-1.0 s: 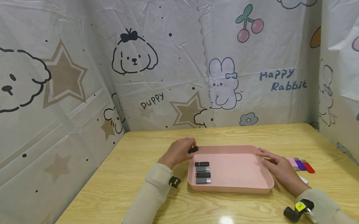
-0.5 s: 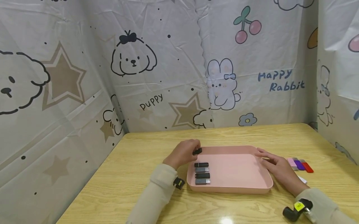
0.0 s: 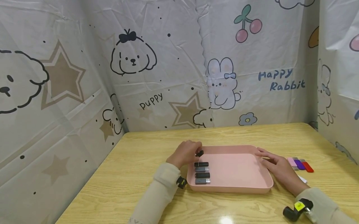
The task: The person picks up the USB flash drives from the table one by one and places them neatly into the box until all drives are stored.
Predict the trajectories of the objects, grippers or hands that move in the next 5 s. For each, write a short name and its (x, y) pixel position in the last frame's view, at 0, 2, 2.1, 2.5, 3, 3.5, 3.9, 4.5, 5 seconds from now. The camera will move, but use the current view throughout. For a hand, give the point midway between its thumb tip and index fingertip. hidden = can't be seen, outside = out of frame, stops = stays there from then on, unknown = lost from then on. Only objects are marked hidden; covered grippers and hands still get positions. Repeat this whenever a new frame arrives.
left hand: (194, 153) (199, 156) (199, 156) (199, 156) (197, 154) (194, 155) (190, 156) (189, 158) (188, 159)

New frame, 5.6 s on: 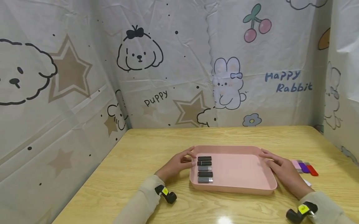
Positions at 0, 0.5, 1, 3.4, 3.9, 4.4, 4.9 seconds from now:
white USB flash drive: (307, 183) (307, 183) (307, 183) hidden hidden (297, 176) (280, 161)

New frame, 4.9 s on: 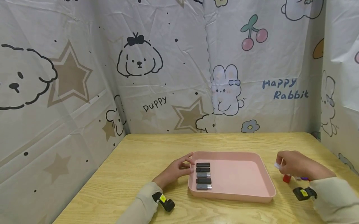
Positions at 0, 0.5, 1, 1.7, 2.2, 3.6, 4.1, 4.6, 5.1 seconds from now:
white USB flash drive: (279, 167) (271, 162) (265, 163) (255, 173) (254, 178) (252, 186) stops
right hand: (271, 166) (261, 161) (254, 162) (244, 170) (244, 178) (242, 184) stops

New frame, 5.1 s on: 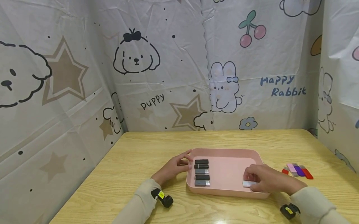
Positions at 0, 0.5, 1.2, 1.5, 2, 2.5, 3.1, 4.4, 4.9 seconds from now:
right hand: (239, 182) (239, 181) (239, 173) (241, 169) (250, 159) (256, 160) (267, 164) (274, 168) (274, 167)

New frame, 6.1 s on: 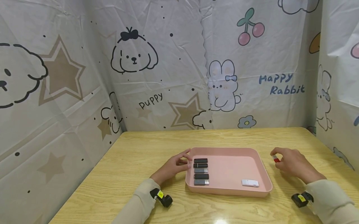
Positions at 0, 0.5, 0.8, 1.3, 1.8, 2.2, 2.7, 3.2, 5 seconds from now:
red USB flash drive: (276, 159) (273, 157) (268, 154) (258, 156) (252, 161) (249, 165) (248, 167) (247, 170) (248, 175)
right hand: (266, 159) (263, 156) (258, 154) (247, 155) (241, 158) (242, 166) (240, 167) (238, 170) (241, 174)

